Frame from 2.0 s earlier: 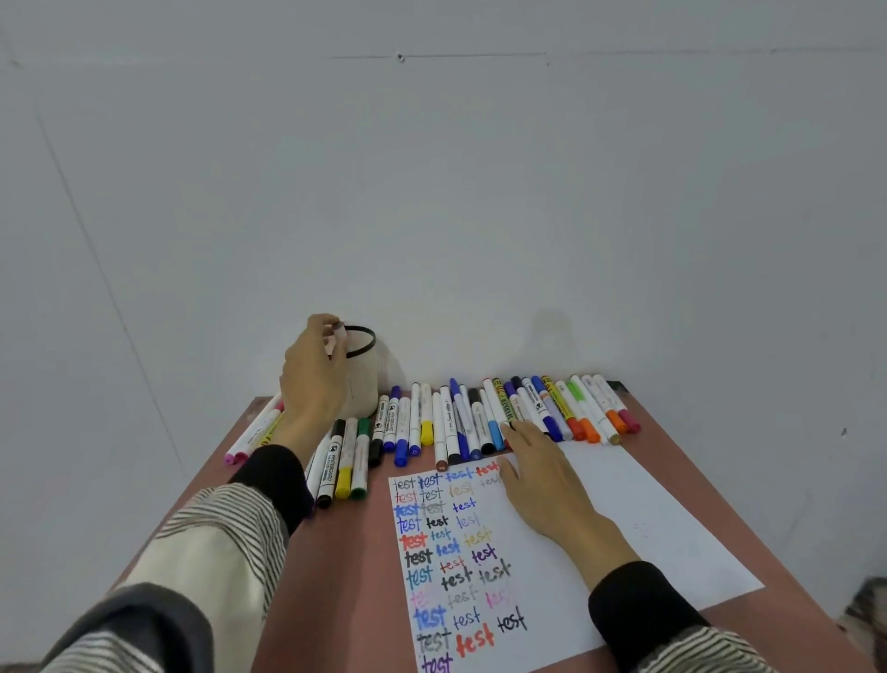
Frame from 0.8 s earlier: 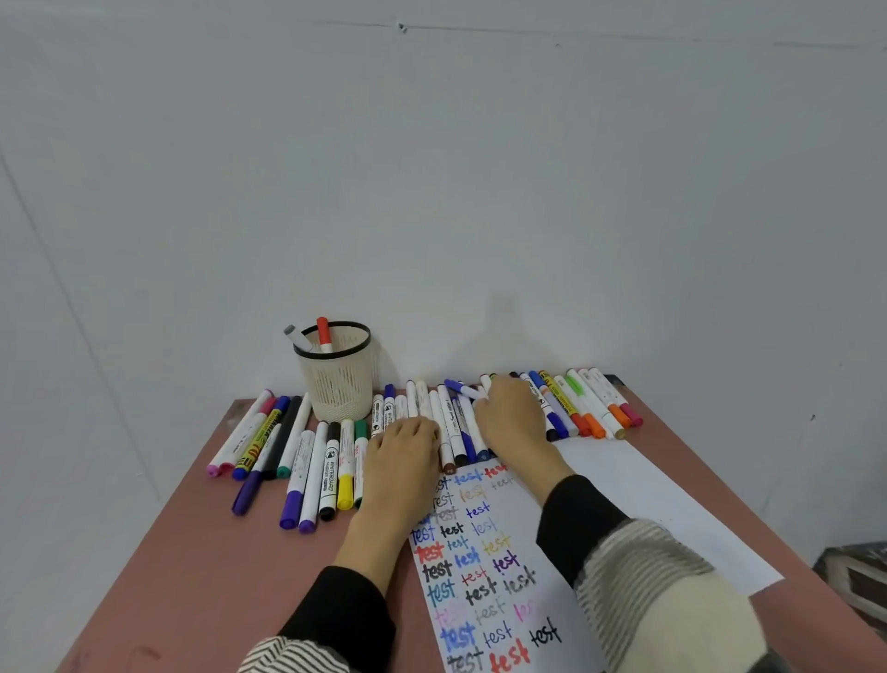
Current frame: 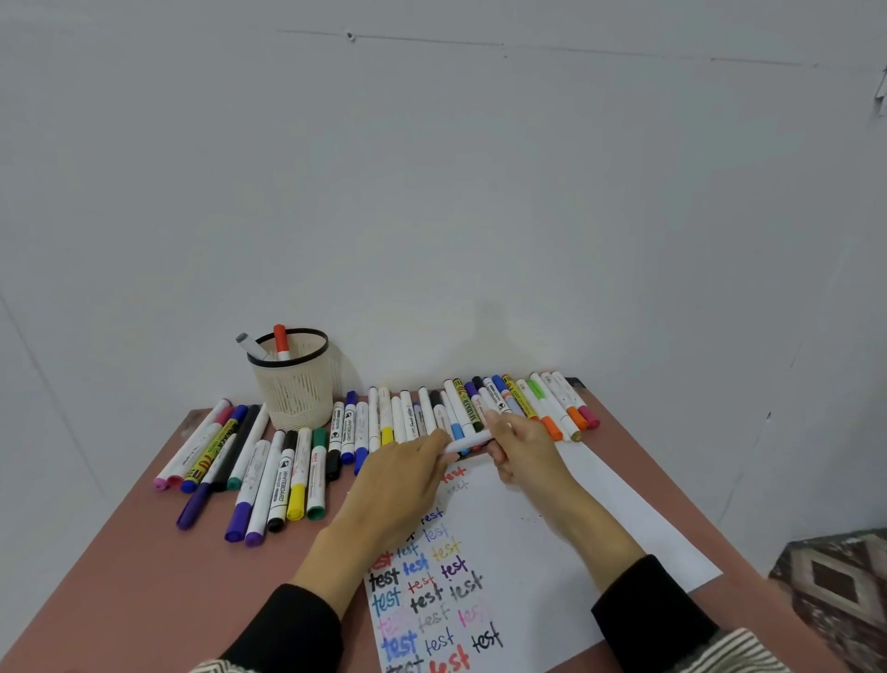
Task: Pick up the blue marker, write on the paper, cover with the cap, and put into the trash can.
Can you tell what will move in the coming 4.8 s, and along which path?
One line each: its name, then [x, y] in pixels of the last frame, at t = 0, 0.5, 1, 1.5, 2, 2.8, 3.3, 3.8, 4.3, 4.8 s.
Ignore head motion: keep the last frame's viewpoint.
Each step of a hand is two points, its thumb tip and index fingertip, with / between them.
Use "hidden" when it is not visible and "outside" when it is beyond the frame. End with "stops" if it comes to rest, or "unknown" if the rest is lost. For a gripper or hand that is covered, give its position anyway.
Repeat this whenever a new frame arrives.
blue marker: [470, 441] [481, 446] [506, 443] [495, 459] [497, 457] [500, 454] [517, 445] [532, 436] [517, 438] [502, 433]
blue marker cap: hidden hidden hidden [396, 440] [396, 443] [398, 444] [399, 445] [401, 445] [390, 429] [411, 429]
left hand: [453, 444]/[449, 443] [466, 461]/[454, 445] [431, 455]/[412, 412] [407, 431]/[421, 419] [406, 431]/[418, 428] [408, 432]/[418, 429] [411, 434]/[419, 427] [422, 437]/[413, 437] [402, 425]/[402, 426] [419, 429]/[422, 415]
right hand: [484, 406]/[482, 437] [493, 398]/[452, 422] [474, 423]/[464, 445] [458, 455]/[475, 480] [462, 449]/[480, 478] [471, 447]/[485, 475] [483, 428]/[494, 460] [505, 423]/[495, 423] [495, 426]/[490, 425] [480, 420]/[484, 420]

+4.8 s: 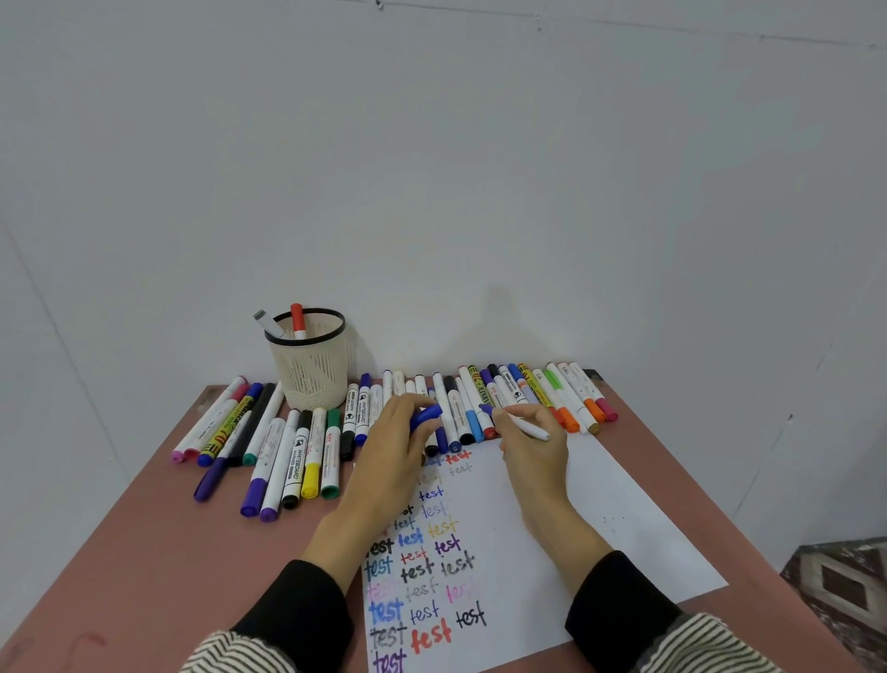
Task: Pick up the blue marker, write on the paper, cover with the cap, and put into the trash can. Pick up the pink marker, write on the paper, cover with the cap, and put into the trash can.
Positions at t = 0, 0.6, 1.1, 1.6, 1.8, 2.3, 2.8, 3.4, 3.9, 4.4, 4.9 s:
blue marker: [518, 422] [491, 417] [476, 424] [476, 427] [476, 429] [475, 439] [630, 403] [878, 641] outside hidden hidden
blue marker cap: [427, 413] [427, 420] [439, 425] [444, 424] [451, 429] [452, 437] [601, 387] [844, 607] outside hidden hidden
left hand: [435, 414]/[438, 400] [430, 422]/[441, 412] [437, 428]/[451, 414] [429, 419]/[436, 414] [437, 425]/[445, 422] [440, 432]/[449, 424] [519, 422]/[531, 422] [740, 516]/[690, 474] [742, 518]/[695, 479] [673, 468]/[676, 454] [449, 443]/[457, 428]
right hand: [496, 408]/[501, 408] [482, 412]/[476, 411] [476, 424]/[474, 415] [470, 426]/[465, 403] [469, 428]/[462, 413] [472, 427]/[465, 416] [631, 412]/[621, 377] outside/[873, 640] outside [823, 515]/[810, 501] [622, 420]/[617, 422]

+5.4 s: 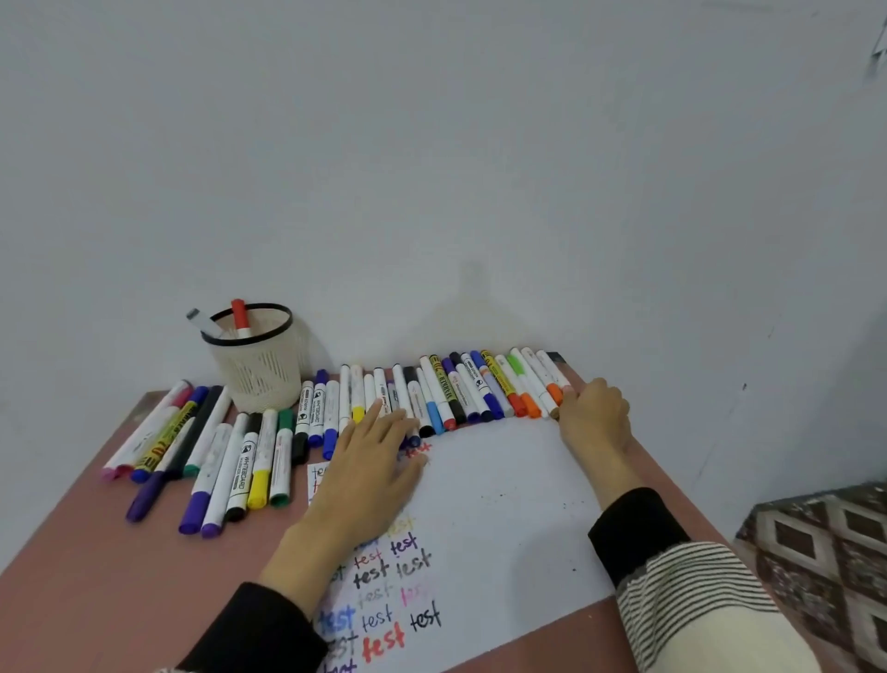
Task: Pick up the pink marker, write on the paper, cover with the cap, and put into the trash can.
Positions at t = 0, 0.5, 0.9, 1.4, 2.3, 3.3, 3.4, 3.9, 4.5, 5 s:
pink marker: [554, 372] [395, 389] [398, 405] [444, 417] [460, 420] [453, 431] [454, 427] [450, 429] [456, 427] [459, 422]
pink marker cap: [511, 397] [445, 402] hidden hidden hidden [346, 428] stops
left hand: [425, 442]/[419, 401] [384, 392]/[400, 381] [408, 408]/[399, 408] [433, 431]/[424, 437] [450, 454]/[417, 465] [361, 406]/[356, 436] stops
right hand: [572, 383]/[583, 398] [441, 400]/[439, 404] [456, 377]/[441, 392] [459, 362]/[462, 416] [464, 380]/[472, 404] [417, 427]/[434, 450] [421, 431]/[439, 448] [417, 434]/[436, 454] [421, 434]/[438, 452] [429, 430]/[445, 448]

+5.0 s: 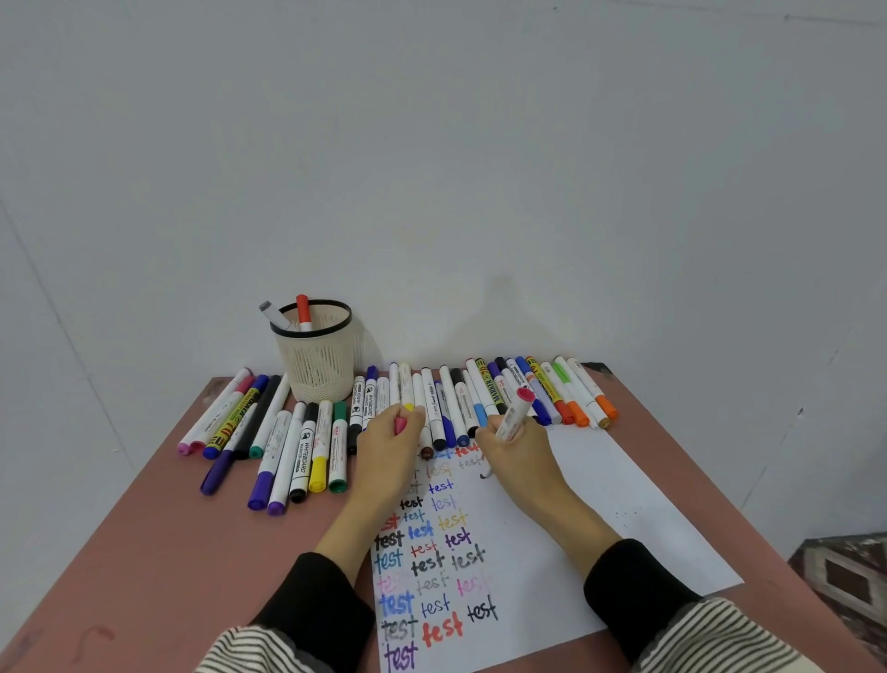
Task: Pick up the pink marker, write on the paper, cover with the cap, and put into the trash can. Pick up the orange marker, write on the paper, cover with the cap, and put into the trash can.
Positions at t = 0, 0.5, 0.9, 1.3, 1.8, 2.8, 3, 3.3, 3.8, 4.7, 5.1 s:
pink marker: [509, 425] [510, 424] [527, 416] [541, 395] [510, 398] [489, 425] [485, 415] [490, 422] [704, 393] outside hidden
pink marker cap: [399, 423] [401, 425] [403, 424] [409, 415] [417, 405] [455, 422] [447, 413] [454, 421] [669, 376] outside hidden
left hand: [417, 404]/[413, 432] [419, 404]/[413, 433] [422, 403]/[413, 434] [404, 394]/[428, 408] [427, 398]/[430, 390] [442, 419]/[460, 405] [442, 414]/[456, 398] [433, 417]/[441, 392] [592, 436]/[599, 423] [766, 520]/[721, 478] [766, 513]/[723, 485]
right hand: [479, 430]/[496, 448] [477, 422]/[494, 446] [488, 390]/[490, 430] [518, 375]/[514, 376] [502, 393]/[499, 392] [499, 409]/[497, 430] [490, 409]/[480, 403] [495, 425]/[490, 400] [732, 411]/[711, 397] outside outside

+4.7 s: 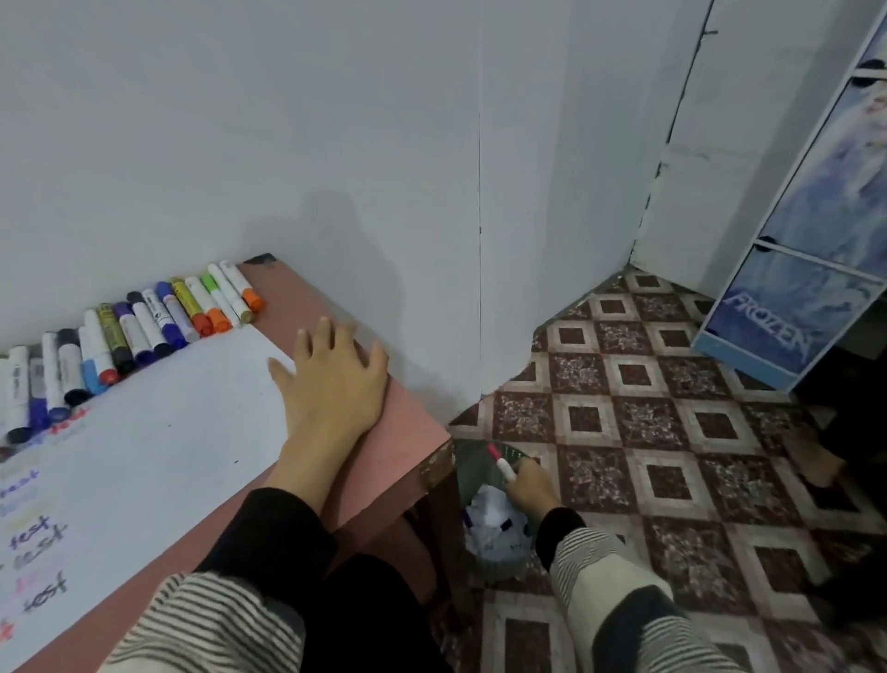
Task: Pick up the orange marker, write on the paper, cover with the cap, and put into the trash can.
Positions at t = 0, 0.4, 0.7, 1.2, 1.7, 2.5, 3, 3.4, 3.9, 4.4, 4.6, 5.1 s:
orange marker: [243, 284] [243, 284] [243, 284] [243, 284] [231, 277] outside outside [36, 370] [73, 386] [76, 371] [98, 348] [106, 382]
orange marker cap: [254, 300] [254, 300] [254, 300] [254, 300] [196, 316] [69, 353] [31, 387] [1, 415] [58, 428] [18, 431] outside outside
left hand: [374, 342]/[350, 322] [369, 337]/[351, 327] [280, 323]/[290, 322] outside outside outside outside outside [22, 418]/outside outside/[13, 441] outside outside
right hand: [502, 463]/[515, 482] [509, 436]/[502, 427] [429, 309]/[419, 300] [223, 322]/[214, 321] [227, 295]/[262, 278] [9, 374]/[3, 360] outside/[2, 362] [34, 307]/[53, 333] [74, 347]/[91, 362] [38, 306]/outside [18, 316]/[29, 358] [45, 410]/[57, 408]

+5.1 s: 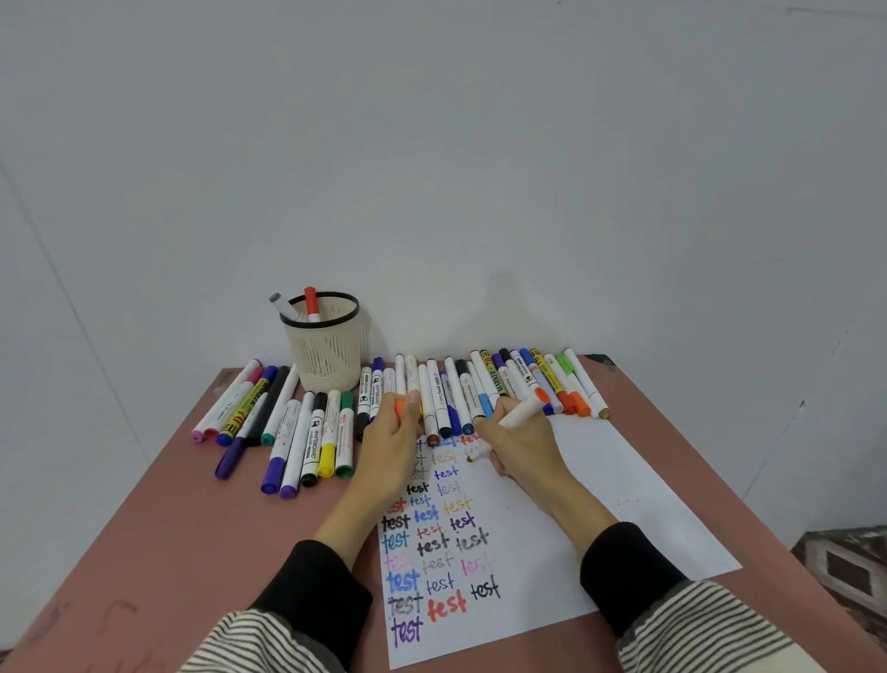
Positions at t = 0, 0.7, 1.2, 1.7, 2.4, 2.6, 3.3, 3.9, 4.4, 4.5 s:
orange marker: [510, 422] [512, 419] [507, 423] [513, 420] [514, 420] [512, 416] [510, 418] [560, 401] [515, 401] [508, 401]
orange marker cap: [401, 408] [401, 407] [402, 408] [401, 408] [401, 408] [402, 409] [402, 409] [415, 400] [436, 407] [440, 407]
left hand: [417, 386]/[420, 412] [418, 387]/[420, 416] [417, 388]/[419, 417] [417, 388]/[421, 415] [418, 388]/[422, 415] [418, 388]/[422, 415] [418, 388]/[421, 415] [427, 389]/[429, 392] [440, 404]/[443, 399] [441, 404]/[446, 404]
right hand: [474, 425]/[491, 430] [470, 393]/[478, 428] [469, 426]/[490, 445] [475, 419]/[492, 440] [480, 418]/[499, 439] [485, 424]/[500, 438] [486, 414]/[500, 439] [519, 372]/[521, 388] [490, 392]/[493, 398] [486, 391]/[490, 398]

